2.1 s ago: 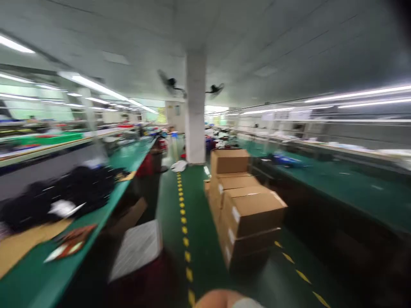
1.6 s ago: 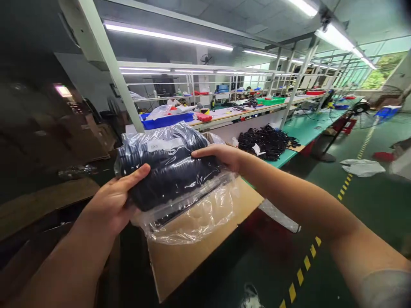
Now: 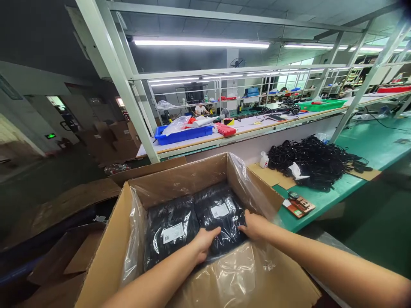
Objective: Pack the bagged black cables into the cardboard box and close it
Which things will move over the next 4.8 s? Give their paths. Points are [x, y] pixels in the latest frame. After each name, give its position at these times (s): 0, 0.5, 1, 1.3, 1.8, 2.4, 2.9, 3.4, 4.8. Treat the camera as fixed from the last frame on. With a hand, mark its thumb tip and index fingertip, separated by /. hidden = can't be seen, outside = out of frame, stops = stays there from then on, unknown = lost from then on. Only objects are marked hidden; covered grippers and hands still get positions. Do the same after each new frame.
clear plastic box liner: [205, 257] [210, 255] [216, 253] [224, 253] [219, 244] [215, 241] [215, 242] [221, 261] [221, 261]
left hand: [221, 227]/[219, 227] [234, 210]/[227, 197] [241, 214]/[232, 197] [240, 213]/[232, 196] [242, 209]/[233, 194] [245, 212]/[234, 194] [243, 207]/[233, 192] [204, 216]/[199, 206] [157, 206]/[164, 205]

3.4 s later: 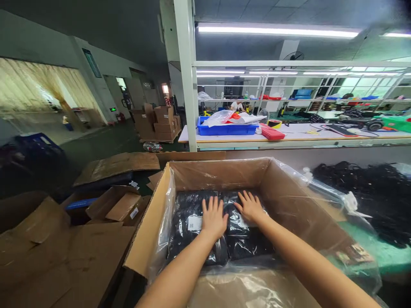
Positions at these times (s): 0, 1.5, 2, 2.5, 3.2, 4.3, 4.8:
clear plastic box liner: [244, 261] [244, 261] [244, 261] [244, 261] [254, 263] [261, 220] [238, 224]
flat creased cardboard sheet: hidden [287, 165] [274, 219] [230, 220] [220, 230] stops
left hand: [230, 216]/[226, 204] [190, 191]/[194, 192] [190, 204]/[189, 201] [191, 211]/[182, 205] [253, 215]/[246, 197] unknown

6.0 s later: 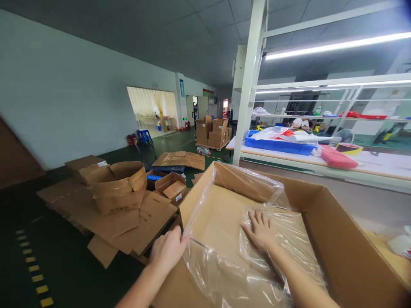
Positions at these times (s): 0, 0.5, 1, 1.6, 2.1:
clear plastic box liner: [241, 244] [251, 246] [256, 235] [252, 233] [252, 233]
left hand: [186, 233]/[181, 239] [215, 233]/[212, 240] [231, 215]/[227, 208] [225, 209]/[215, 194] [225, 209]/[228, 204]
right hand: [243, 225]/[250, 212] [249, 223]/[254, 214] [247, 224]/[251, 213] [246, 221]/[246, 216] [230, 215]/[224, 211]

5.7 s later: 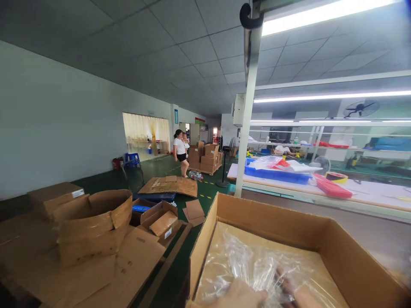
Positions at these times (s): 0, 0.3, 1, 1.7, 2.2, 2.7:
large cardboard box: [276, 257] [276, 257] [276, 257] [278, 263] [271, 279] [268, 261]
clear plastic box liner: [257, 274] [253, 270] [264, 287] [288, 273] stops
left hand: outside/[263, 301] outside/[263, 304] [196, 249]/[196, 229] [197, 253]/[199, 235] outside/[236, 295] [252, 268]/[244, 280]

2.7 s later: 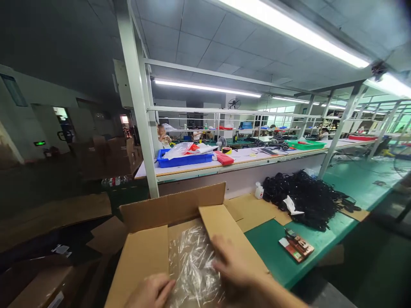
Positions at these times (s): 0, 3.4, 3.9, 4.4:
large cardboard box: [189, 255] [178, 253] [188, 263] [189, 253]
right hand: [214, 257]/[213, 236] [184, 188]/[189, 188] [195, 244]/[196, 233] [193, 229]/[193, 223]

